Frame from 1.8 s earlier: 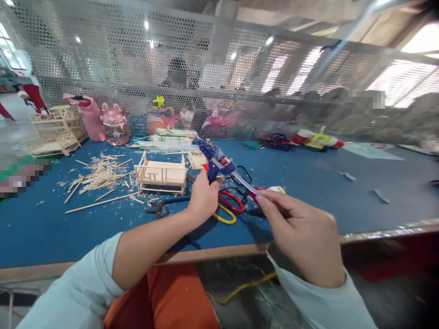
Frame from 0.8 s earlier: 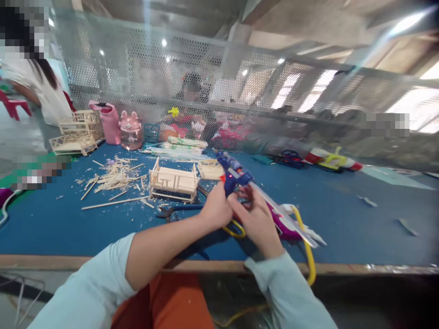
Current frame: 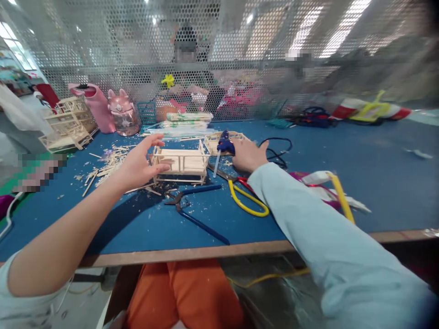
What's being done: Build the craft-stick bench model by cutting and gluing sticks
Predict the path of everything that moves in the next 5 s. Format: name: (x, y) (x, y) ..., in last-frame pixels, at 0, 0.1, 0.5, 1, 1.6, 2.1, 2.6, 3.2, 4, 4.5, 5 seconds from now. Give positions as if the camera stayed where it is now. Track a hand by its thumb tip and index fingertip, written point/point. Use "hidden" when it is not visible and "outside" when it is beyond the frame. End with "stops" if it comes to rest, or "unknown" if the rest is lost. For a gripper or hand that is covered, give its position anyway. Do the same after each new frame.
left hand: (168, 163)/(164, 136) (167, 163)/(163, 147) (168, 164)/(163, 161) (164, 162)/(159, 157) (191, 166)/(202, 133) (133, 134)/(134, 136) (118, 163)/(118, 162) (134, 163)/(139, 162) (119, 186)/(120, 190) (120, 184)/(121, 189) (119, 151)/(117, 146)
right hand: (235, 153)/(232, 143) (241, 153)/(238, 145) (207, 156)/(203, 151) (233, 150)/(229, 138) (237, 145)/(233, 134) (232, 151)/(229, 144) (230, 140)/(228, 133) (241, 127)/(242, 130) (208, 156)/(207, 149) (191, 170)/(202, 162) (192, 167)/(198, 158)

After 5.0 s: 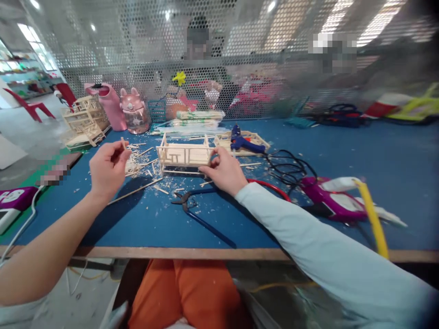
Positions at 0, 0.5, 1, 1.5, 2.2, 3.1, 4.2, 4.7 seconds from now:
short wooden stick: (124, 144) (202, 170) (204, 144) (204, 152) (199, 154) (219, 147) (172, 169) (185, 163)
left hand: (130, 150)/(128, 145) (205, 175)/(206, 174) (189, 130)/(195, 126) (180, 151)/(198, 138) (188, 158)/(199, 144) (157, 146)/(160, 150) (171, 174)/(176, 171) (188, 172)/(191, 169)
right hand: (201, 168)/(208, 158) (207, 164)/(203, 166) (204, 149)/(201, 154) (205, 149)/(206, 150) (205, 154)/(205, 154) (219, 155)/(216, 148) unknown

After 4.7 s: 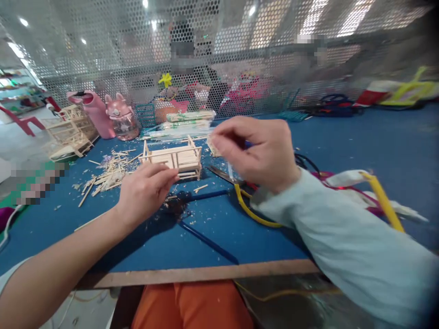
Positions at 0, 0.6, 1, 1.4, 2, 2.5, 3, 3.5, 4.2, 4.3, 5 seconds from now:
short wooden stick: (173, 168) (189, 158) (194, 157) (198, 181) (196, 178) (188, 169) (197, 162) (190, 177) (187, 164) (194, 155) (197, 149)
left hand: (175, 178)/(179, 174) (185, 161)/(180, 163) (160, 148)/(170, 136) (155, 158)/(163, 146) (159, 165)/(164, 153) (184, 176)/(184, 177) (177, 160)/(176, 151) (181, 189)/(184, 191) (182, 163)/(181, 161) (170, 139)/(172, 126) (194, 153)/(196, 135)
right hand: (208, 142)/(206, 148) (195, 159)/(192, 157) (195, 159)/(195, 160) (207, 180)/(204, 182) (202, 177)/(201, 180) (195, 168)/(193, 165) (194, 162)/(195, 167) (199, 183)/(198, 186) (191, 164)/(189, 167) (194, 158)/(191, 159) (204, 152)/(198, 154)

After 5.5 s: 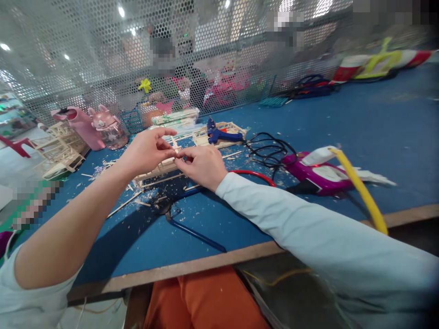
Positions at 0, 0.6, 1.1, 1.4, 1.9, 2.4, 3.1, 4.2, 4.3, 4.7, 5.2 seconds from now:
short wooden stick: (178, 155) (174, 185) (151, 181) (151, 199) (171, 241) (143, 173) (149, 182) (160, 186) (161, 186) (157, 186) (165, 192)
blue-handled cutting pliers: (178, 211) (178, 211) (174, 208) (195, 156) (188, 185) (175, 186) (168, 189) (184, 188) (183, 189) (192, 182) (183, 211)
left hand: (177, 153)/(177, 136) (166, 188)/(167, 183) (150, 174)/(147, 180) (147, 187)/(149, 192) (170, 231)/(178, 228) (134, 174)/(139, 178) (145, 184)/(148, 184) (157, 189)/(162, 204) (157, 189)/(162, 204) (154, 185)/(163, 199) (166, 198)/(175, 194)
right hand: (177, 159)/(175, 159) (177, 186)/(177, 188) (185, 222)/(191, 224) (200, 172)/(220, 190) (180, 208)/(168, 177) (173, 223)/(164, 187) (164, 222)/(152, 188) (188, 203)/(174, 179) (188, 203)/(172, 183) (188, 196)/(184, 183) (177, 205)/(175, 194)

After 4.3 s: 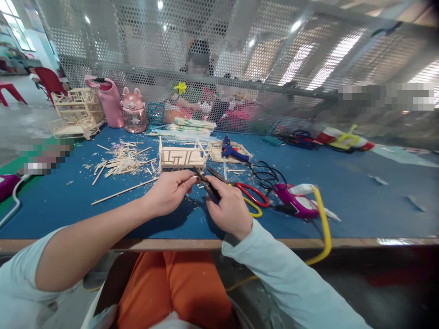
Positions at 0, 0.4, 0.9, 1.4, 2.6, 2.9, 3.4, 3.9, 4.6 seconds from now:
short wooden stick: (198, 176) (195, 175) (197, 182) (202, 172) (207, 157) (202, 156) (206, 156) (208, 155) (205, 152)
blue-handled cutting pliers: (207, 185) (217, 181) (197, 202) stops
left hand: (196, 178)/(193, 191) (196, 173)/(195, 187) (200, 186)/(202, 186) (207, 176)/(199, 191) (204, 148)/(209, 133) (204, 160)/(210, 137) (205, 156)/(211, 138) stops
right hand: (208, 196)/(198, 177) (211, 190)/(207, 180) (208, 194)/(203, 186) (205, 176)/(198, 170) (205, 162)/(204, 162) (202, 158)/(200, 161) (207, 160)/(207, 160) (207, 163)/(208, 155) (203, 160)/(211, 160)

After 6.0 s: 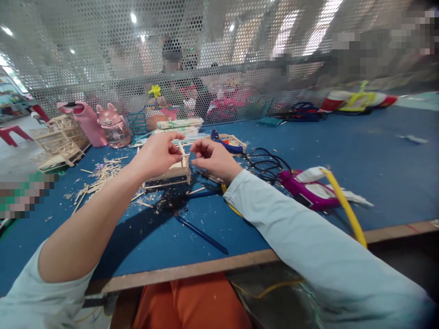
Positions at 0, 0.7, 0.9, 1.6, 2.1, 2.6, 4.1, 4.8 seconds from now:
short wooden stick: (185, 156) (183, 161) (183, 161) (184, 160) (186, 157) (183, 158) (177, 183) (178, 189)
scissors with red and yellow handles: (232, 196) (232, 196) (232, 196) (232, 196) (232, 196) (232, 196) (234, 191) (224, 202)
left hand: (181, 158)/(185, 140) (177, 159)/(186, 141) (174, 160)/(186, 140) (182, 159)/(186, 141) (182, 159)/(187, 141) (182, 158)/(186, 140) (180, 188)/(183, 187) (183, 200)/(189, 197)
right hand: (192, 161)/(192, 154) (183, 165)/(183, 168) (185, 164)/(186, 170) (184, 164)/(184, 169) (197, 160)/(193, 162) (184, 165)/(183, 166) (243, 198)/(231, 186) (208, 212)/(202, 190)

